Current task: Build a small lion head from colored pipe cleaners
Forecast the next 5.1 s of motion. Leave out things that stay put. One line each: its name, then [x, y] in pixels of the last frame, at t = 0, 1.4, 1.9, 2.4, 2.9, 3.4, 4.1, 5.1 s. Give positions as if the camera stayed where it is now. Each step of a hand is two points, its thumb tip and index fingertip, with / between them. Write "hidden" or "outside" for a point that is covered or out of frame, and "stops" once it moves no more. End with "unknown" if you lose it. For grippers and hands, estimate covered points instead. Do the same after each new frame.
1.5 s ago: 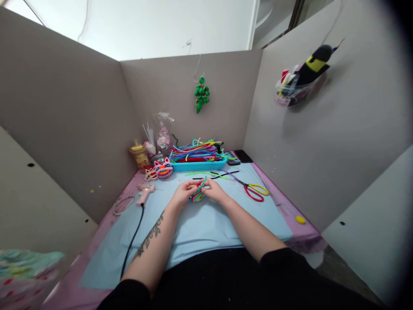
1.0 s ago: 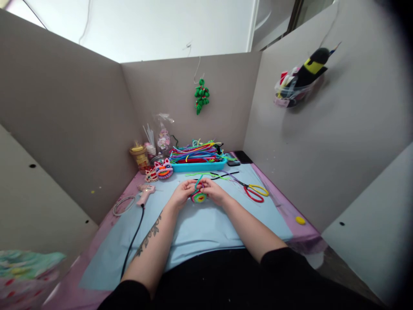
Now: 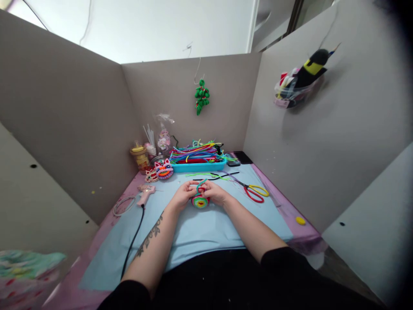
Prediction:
multicolored pipe cleaner lion head: [200, 199] [191, 181] [196, 181] [198, 180] [197, 180] [196, 180] [197, 182] [197, 201]
left hand: [199, 191]/[199, 184] [190, 181]/[192, 176] [194, 183]/[196, 177] [196, 183]/[198, 180] [200, 186]/[198, 183] [198, 184]/[194, 183] [197, 185]/[196, 182] [200, 190]/[198, 187]
right hand: [202, 197]/[200, 187] [201, 188]/[200, 182] [199, 188]/[200, 175] [201, 187]/[200, 177] [200, 186]/[198, 187] [200, 188]/[198, 191] [203, 187]/[198, 184] [201, 200]/[199, 188]

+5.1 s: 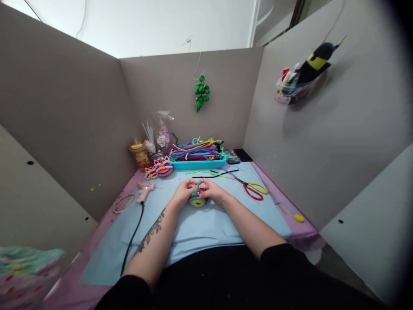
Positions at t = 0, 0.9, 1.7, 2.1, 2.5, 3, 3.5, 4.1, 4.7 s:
left hand: [200, 188]/[197, 185] [196, 185]/[196, 182] [197, 184]/[198, 184] [196, 184]/[197, 184] [194, 183]/[194, 185] [194, 183]/[193, 185] [192, 180]/[190, 183] [192, 180]/[193, 178] [197, 188]/[194, 185]
right hand: [201, 197]/[199, 186] [201, 188]/[202, 182] [199, 191]/[199, 186] [198, 186]/[201, 188] [198, 183]/[201, 186] [196, 190]/[197, 191] [194, 188]/[195, 190] [197, 186]/[196, 187] [198, 186]/[201, 188]

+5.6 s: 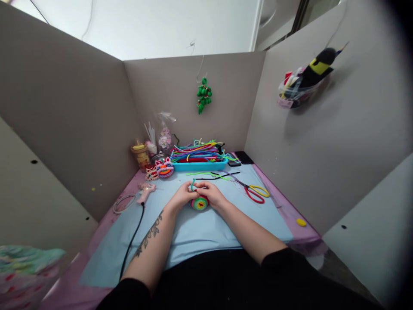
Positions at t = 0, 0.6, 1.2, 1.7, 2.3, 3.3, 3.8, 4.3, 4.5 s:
multicolored pipe cleaner lion head: [200, 201] [200, 201] [198, 198] [196, 199] [198, 201] [200, 193] stops
left hand: [201, 195]/[198, 186] [201, 194]/[197, 187] [198, 188]/[199, 186] [197, 188]/[196, 183] stops
right hand: [196, 191]/[197, 188] [203, 184]/[205, 188] [201, 189]/[199, 190] [199, 192]/[197, 193] [195, 189]/[193, 188] [202, 183]/[203, 186] [201, 186]/[201, 187] [200, 187]/[200, 188] [200, 187]/[201, 184]

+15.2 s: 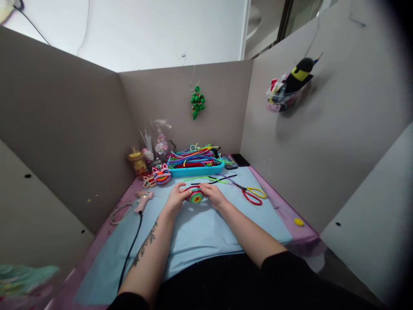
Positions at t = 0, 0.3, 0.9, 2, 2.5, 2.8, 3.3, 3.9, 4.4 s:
right hand: [200, 186]/[198, 190] [199, 190]/[199, 192] [198, 192]/[197, 191] [200, 188]/[201, 190] [198, 189]/[198, 192] [198, 190]/[200, 194] [199, 188]/[199, 188] [200, 185]/[198, 186] [202, 186]/[201, 181]

